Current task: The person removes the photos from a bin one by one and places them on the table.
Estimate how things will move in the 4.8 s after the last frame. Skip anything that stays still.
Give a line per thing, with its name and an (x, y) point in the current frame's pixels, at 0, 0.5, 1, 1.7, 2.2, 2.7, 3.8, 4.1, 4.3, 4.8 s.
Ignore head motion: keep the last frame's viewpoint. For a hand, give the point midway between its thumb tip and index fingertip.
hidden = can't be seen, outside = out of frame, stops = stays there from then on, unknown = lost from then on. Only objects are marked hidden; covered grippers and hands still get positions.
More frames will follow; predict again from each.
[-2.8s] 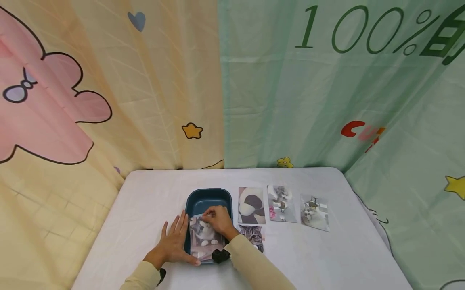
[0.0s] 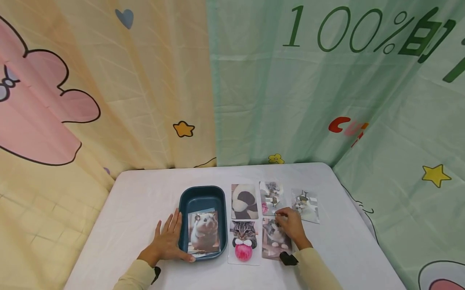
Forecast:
photo of white hamster: (203, 232) (203, 232) (203, 232) (202, 236) (202, 236) (204, 230) (267, 220) (290, 227) (305, 233) (313, 246)
right hand: (274, 217) (240, 207) (201, 211) (196, 218) (194, 220) (203, 211) (271, 203) (293, 209) (306, 216) (313, 228)

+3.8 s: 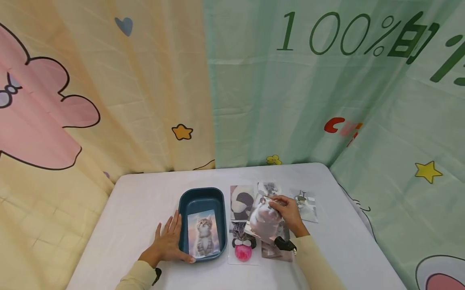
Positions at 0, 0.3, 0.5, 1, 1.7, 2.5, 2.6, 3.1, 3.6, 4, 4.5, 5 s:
photo of white hamster: (264, 219) (287, 225) (302, 231) (310, 244) stops
pastel photo of tabby kitten: (203, 234) (203, 234) (203, 234) (203, 234) (203, 234) (203, 234) (203, 234) (202, 235) (199, 236) (199, 237) (204, 230) (215, 225)
right hand: (268, 202) (290, 208) (303, 214) (310, 227) (264, 205) (199, 210) (197, 211) (197, 214) (195, 218) (193, 218) (205, 211) (225, 206)

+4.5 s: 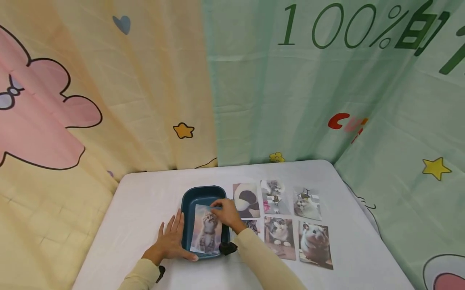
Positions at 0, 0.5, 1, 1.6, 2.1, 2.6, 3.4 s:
pastel photo of tabby kitten: (207, 230) (218, 224) (237, 216) (275, 218) (308, 222) (341, 231) (348, 239)
right hand: (208, 210) (228, 205) (247, 198) (285, 199) (315, 202) (342, 210) (349, 218)

